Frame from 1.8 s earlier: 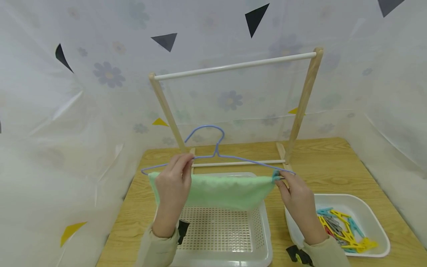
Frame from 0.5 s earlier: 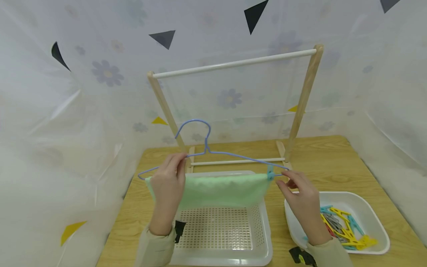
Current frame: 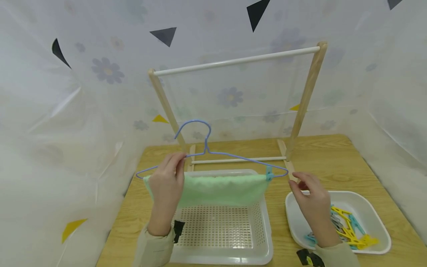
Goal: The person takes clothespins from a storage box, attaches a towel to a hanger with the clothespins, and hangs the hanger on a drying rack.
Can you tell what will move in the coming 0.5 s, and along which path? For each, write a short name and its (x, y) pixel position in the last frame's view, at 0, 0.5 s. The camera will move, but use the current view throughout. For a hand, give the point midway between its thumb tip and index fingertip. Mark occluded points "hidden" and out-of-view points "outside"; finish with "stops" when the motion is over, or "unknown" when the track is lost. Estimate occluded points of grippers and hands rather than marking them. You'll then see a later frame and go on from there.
right hand: (294, 178) (306, 179)

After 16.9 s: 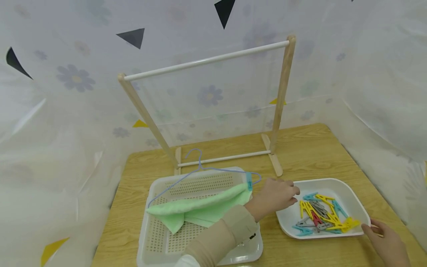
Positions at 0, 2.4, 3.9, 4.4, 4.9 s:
left hand: (299, 200) (311, 217) (313, 225) stops

